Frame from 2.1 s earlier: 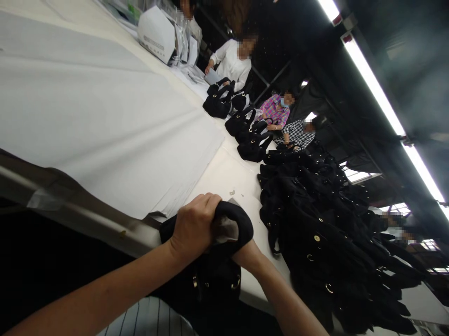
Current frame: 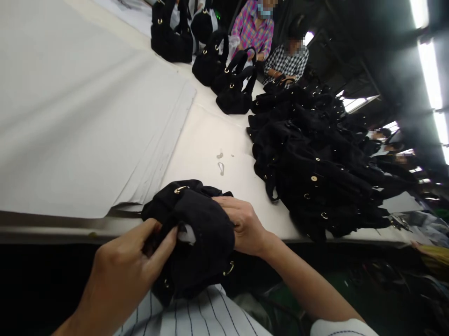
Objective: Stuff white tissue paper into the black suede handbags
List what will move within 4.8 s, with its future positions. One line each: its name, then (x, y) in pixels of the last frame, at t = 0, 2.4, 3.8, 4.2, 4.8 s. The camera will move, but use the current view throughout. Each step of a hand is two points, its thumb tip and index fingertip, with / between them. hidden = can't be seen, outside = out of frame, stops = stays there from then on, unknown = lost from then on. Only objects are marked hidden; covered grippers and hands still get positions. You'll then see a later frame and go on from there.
black suede handbag: (191, 239) (201, 235) hidden (234, 199) (224, 206)
crumpled white tissue paper: (187, 234) hidden hidden hidden (219, 206)
right hand: (212, 225)/(203, 229) (210, 217)/(214, 212) unknown

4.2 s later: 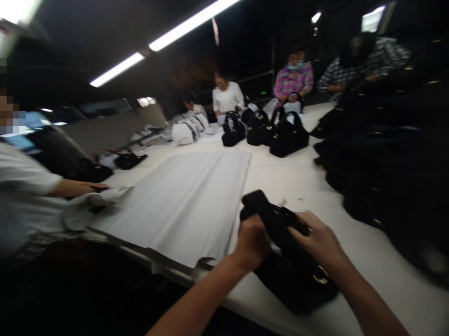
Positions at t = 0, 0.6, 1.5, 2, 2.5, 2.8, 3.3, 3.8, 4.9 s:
black suede handbag: (289, 257) (272, 266) (279, 284) (269, 285) (257, 278) (259, 279) (250, 293) (252, 294) (250, 281)
crumpled white tissue paper: hidden (265, 264) (270, 271) (283, 298) hidden hidden hidden (258, 261) (253, 256)
left hand: (272, 227)/(279, 229) (259, 270)/(239, 263) (260, 290)/(248, 268) (248, 279)/(239, 268) (237, 266)/(235, 257) (231, 264)/(233, 253) (236, 269)/(242, 250) (243, 270)/(251, 250) (230, 258)/(232, 254)
right hand: (289, 223)/(287, 219) (295, 252)/(289, 241) (309, 305)/(329, 274) (282, 271)/(280, 278) (256, 259)/(249, 257) (252, 262)/(257, 268) (242, 282)/(239, 285) (249, 292)/(250, 298) (257, 280)/(255, 271)

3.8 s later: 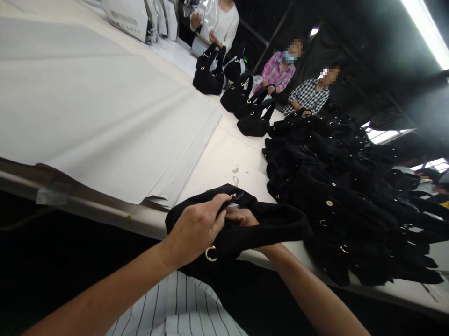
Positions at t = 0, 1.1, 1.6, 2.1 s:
black suede handbag: (224, 227) (218, 219) (217, 215) (209, 211)
left hand: (224, 211)/(232, 197) (203, 201)/(202, 198) (193, 187)/(202, 186) (209, 182)/(218, 175)
right hand: (220, 226)/(217, 230) (226, 218)/(224, 213) unknown

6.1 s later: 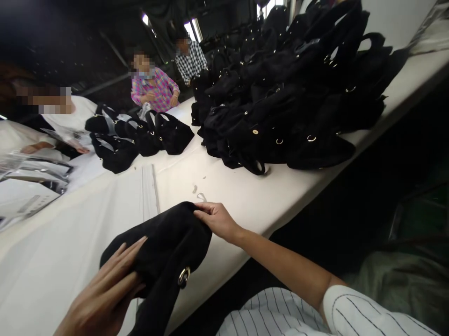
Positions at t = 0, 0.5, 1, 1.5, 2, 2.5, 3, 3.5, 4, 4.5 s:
black suede handbag: (165, 259) (169, 248) (179, 229) (191, 230) (185, 230) (192, 226) (191, 228) (196, 225) (194, 233) (196, 228)
right hand: (192, 213)/(188, 205) (197, 245)/(185, 213) (197, 198)/(196, 182) (194, 217)/(193, 198) (199, 208)/(194, 195) (198, 204)/(199, 197) (195, 209)/(189, 213) (195, 206)/(201, 193) (188, 212)/(196, 208) (193, 214)/(201, 201)

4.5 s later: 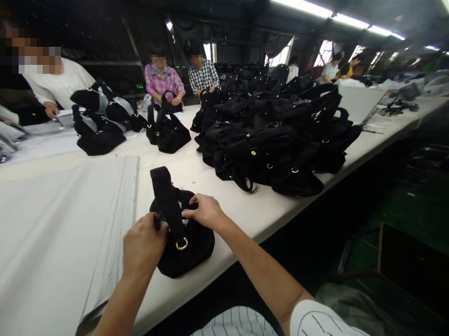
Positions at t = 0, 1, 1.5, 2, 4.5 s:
black suede handbag: (180, 230) (172, 225) (169, 221) (171, 226) (178, 224)
left hand: (163, 219)/(158, 217) (163, 215)/(170, 218) (163, 214)/(162, 209) (169, 215)/(158, 220) (172, 218)/(169, 217)
right hand: (181, 214)/(190, 203) (179, 215)/(183, 208) (174, 211)/(187, 210) (182, 216)/(190, 212) (195, 218)/(199, 211)

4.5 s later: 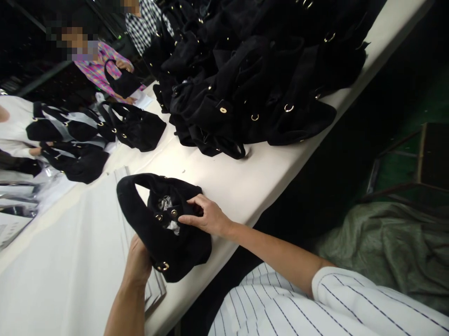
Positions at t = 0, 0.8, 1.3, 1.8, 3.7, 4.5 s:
black suede handbag: (168, 229) (169, 228) (170, 214) (172, 215) (175, 220) (170, 228)
crumpled white tissue paper: (169, 214) (171, 208) (172, 204) (171, 204) hidden hidden
left hand: (160, 226)/(163, 221) (172, 231)/(171, 222) unknown
right hand: (179, 219)/(186, 206) (169, 220)/(176, 219) (180, 196)/(183, 197) (191, 194)/(187, 189) (176, 211)/(176, 207) (183, 219)/(180, 218)

